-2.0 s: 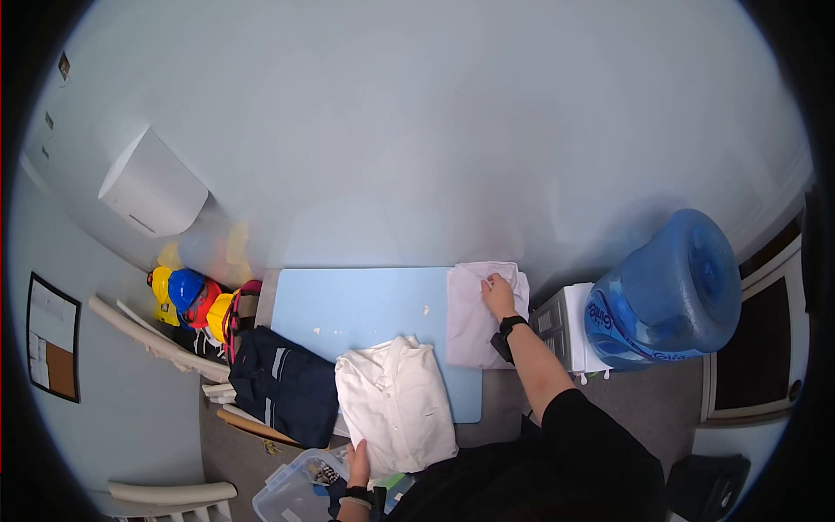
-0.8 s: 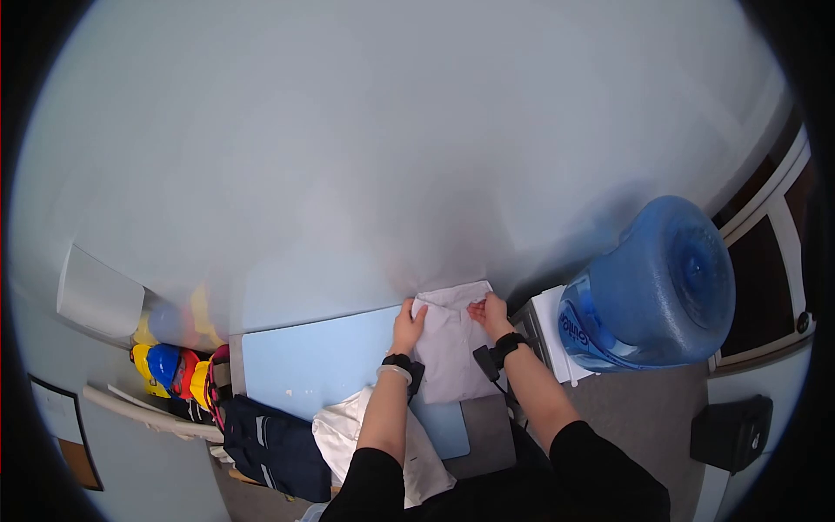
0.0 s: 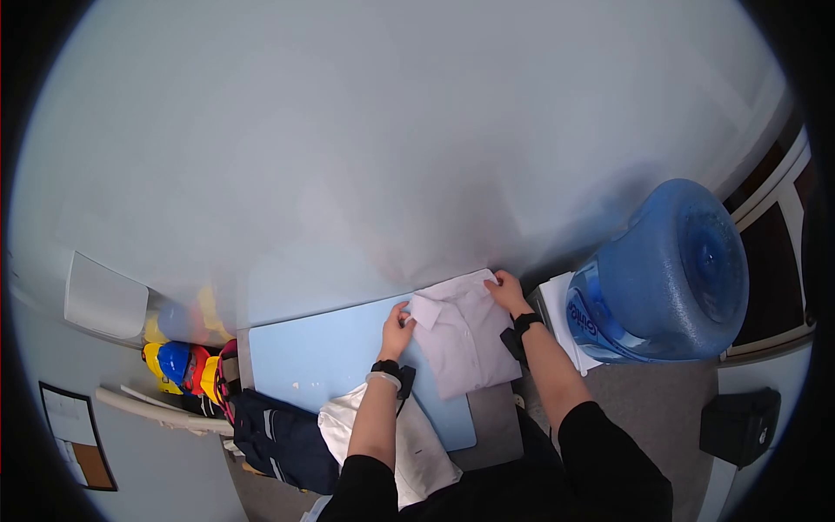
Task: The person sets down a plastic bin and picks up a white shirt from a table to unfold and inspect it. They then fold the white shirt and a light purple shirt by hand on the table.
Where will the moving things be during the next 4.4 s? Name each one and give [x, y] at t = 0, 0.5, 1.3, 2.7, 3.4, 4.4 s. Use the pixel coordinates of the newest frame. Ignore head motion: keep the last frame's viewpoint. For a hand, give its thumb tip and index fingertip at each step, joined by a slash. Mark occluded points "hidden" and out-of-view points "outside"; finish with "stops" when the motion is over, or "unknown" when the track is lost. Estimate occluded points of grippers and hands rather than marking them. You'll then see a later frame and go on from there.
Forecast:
left hand: [415, 321]/[408, 305] [410, 306]/[419, 299] [416, 312]/[418, 318] [438, 385]/[431, 379] [442, 367]/[428, 361] [446, 365]/[448, 365]
right hand: [484, 285]/[493, 280] [498, 299]/[496, 303] [490, 289]/[490, 288] [500, 380]/[503, 372] stops

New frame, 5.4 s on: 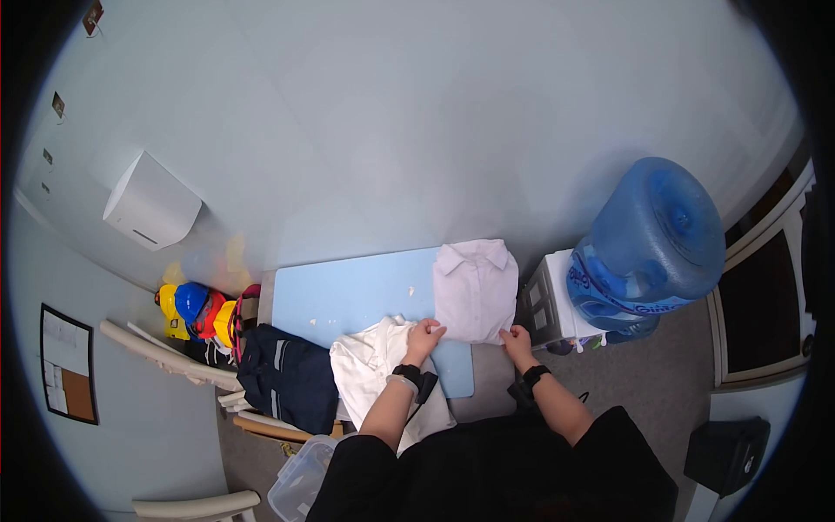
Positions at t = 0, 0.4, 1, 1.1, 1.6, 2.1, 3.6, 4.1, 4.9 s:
light purple collared shirt: [475, 292] [473, 294] [475, 293] [474, 293] [474, 294] [467, 294] [453, 300] stops
white button-up shirt: [380, 377] [380, 377] [380, 377] [380, 377] [380, 377] [380, 377] [396, 383] [389, 384] [387, 383]
left hand: [441, 323]/[436, 326] [426, 331]/[426, 323] [478, 347]/[473, 324] [477, 347]/[467, 322] [456, 331]/[425, 313] [446, 330]/[434, 321] [379, 402]/[370, 402] [344, 354]/[329, 341] [335, 345]/[335, 329]
right hand: [501, 331]/[505, 331] [505, 335]/[508, 333] [484, 346]/[484, 324] unknown

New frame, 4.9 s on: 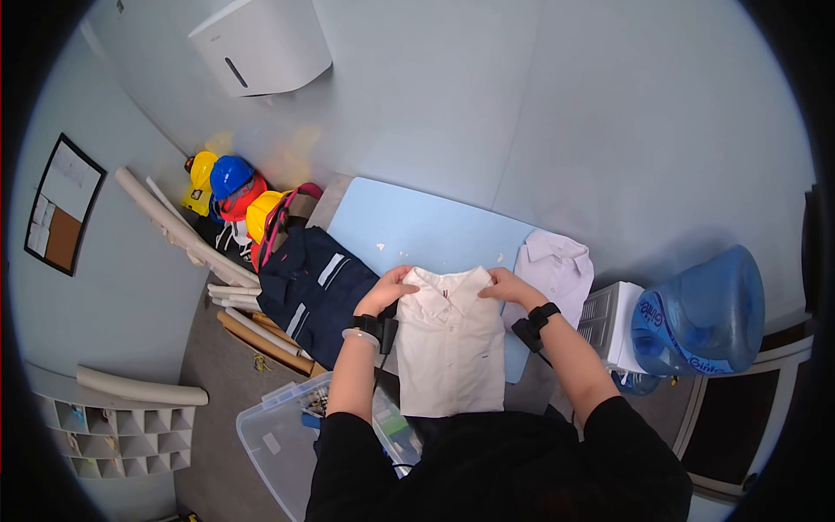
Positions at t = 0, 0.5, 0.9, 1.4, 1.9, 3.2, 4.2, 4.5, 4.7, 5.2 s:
white button-up shirt: [451, 343] [450, 340] [451, 343] [449, 343] [450, 342] [449, 341] [520, 320] [587, 264] [555, 284] [547, 292]
left hand: [415, 283]/[419, 266] [416, 271]/[409, 267] [422, 286]/[403, 281] [417, 283]/[404, 279] [407, 285]/[396, 286] [408, 370]/[390, 368] [492, 337]/[480, 306] [554, 305]/[550, 270] [524, 310]/[517, 296] [506, 298]/[500, 296]
right hand: [480, 291]/[477, 278] [477, 283]/[486, 283] [481, 290]/[490, 285] [484, 288]/[493, 274] [482, 286]/[481, 283] [482, 360]/[489, 355] [560, 328]/[556, 298] [618, 311]/[626, 283] [580, 319]/[580, 309] [572, 320]/[576, 314]

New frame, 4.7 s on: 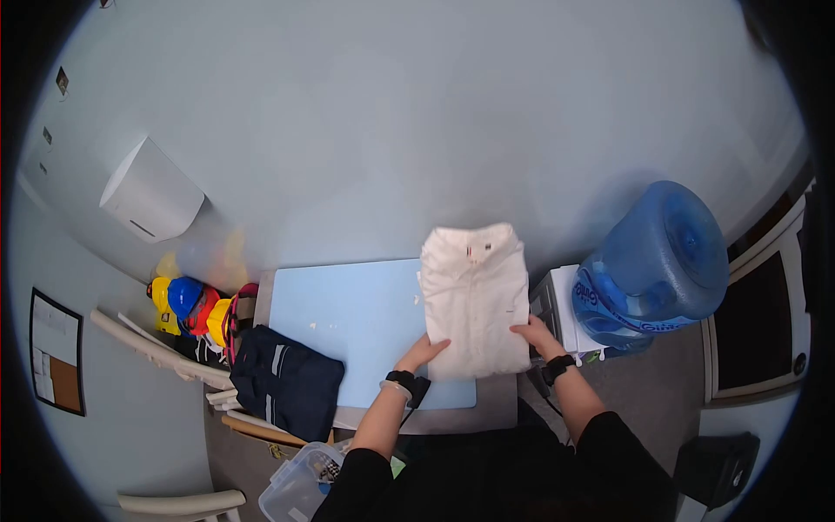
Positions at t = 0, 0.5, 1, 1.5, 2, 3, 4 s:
left hand: [450, 341]/[443, 329] [431, 336]/[428, 334] [437, 333]/[432, 334] [427, 292]/[419, 292] [426, 272]/[430, 272] [453, 294]/[442, 285] [428, 247]/[421, 248]
right hand: [510, 328]/[510, 318] [505, 331]/[512, 322] [510, 314]/[513, 310] [509, 289]/[512, 286] [502, 283]/[499, 281] [491, 271]/[495, 262] [496, 256]/[504, 253]

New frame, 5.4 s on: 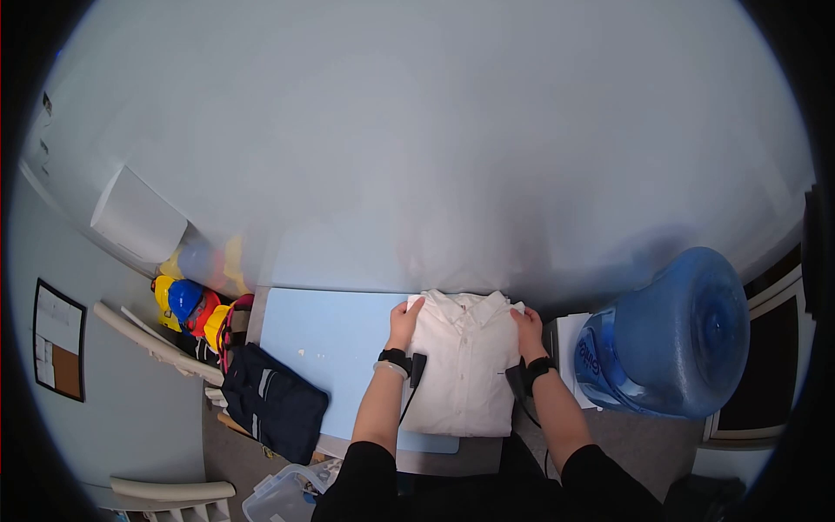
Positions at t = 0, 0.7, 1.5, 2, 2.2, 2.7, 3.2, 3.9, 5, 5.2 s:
left hand: [422, 299]/[421, 310] [413, 300]/[412, 293] [415, 287]/[413, 286] [411, 297]/[416, 304] [417, 302]/[413, 305] [409, 304]/[409, 298] [412, 306]/[414, 301] [420, 305]/[420, 302] [426, 303]/[418, 298] [425, 301]/[406, 293]
right hand: [516, 306]/[517, 309] [520, 300]/[519, 299] [517, 292]/[513, 300] [512, 307]/[519, 303] [510, 310]/[518, 305] [511, 313]/[517, 308] [509, 316]/[517, 312] [510, 316]/[516, 313] [511, 321]/[511, 321] [500, 335]/[516, 317]

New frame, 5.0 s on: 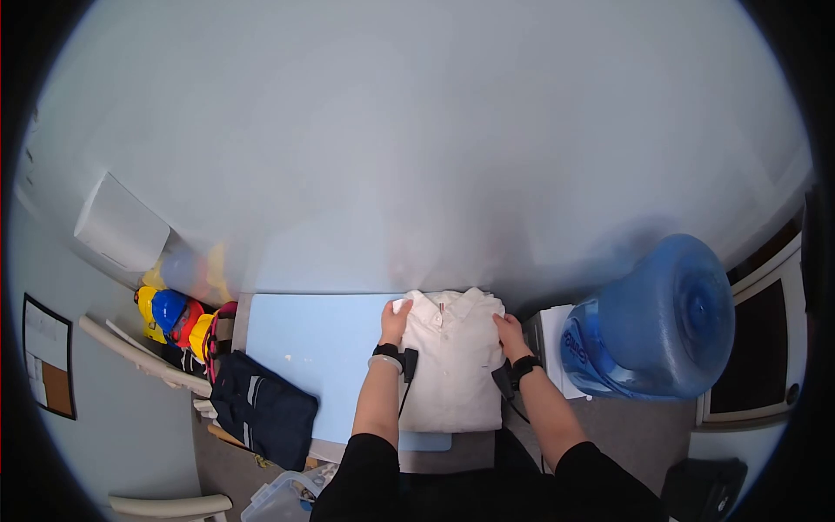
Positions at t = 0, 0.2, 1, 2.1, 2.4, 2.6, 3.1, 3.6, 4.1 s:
left hand: [409, 302]/[400, 298] [408, 299]/[389, 293] [443, 401]/[434, 380] [404, 404]/[391, 388] [402, 404]/[390, 389] [401, 404]/[389, 389] [398, 405]/[387, 391] [397, 409]/[384, 396] [407, 515]/[390, 504]
right hand: [494, 315]/[495, 316] [485, 329]/[500, 311] [456, 407]/[453, 385] [411, 373]/[398, 361] [398, 334]/[390, 319] [398, 346]/[390, 328] [431, 362]/[421, 341] [439, 439]/[420, 425] [433, 495]/[430, 491]

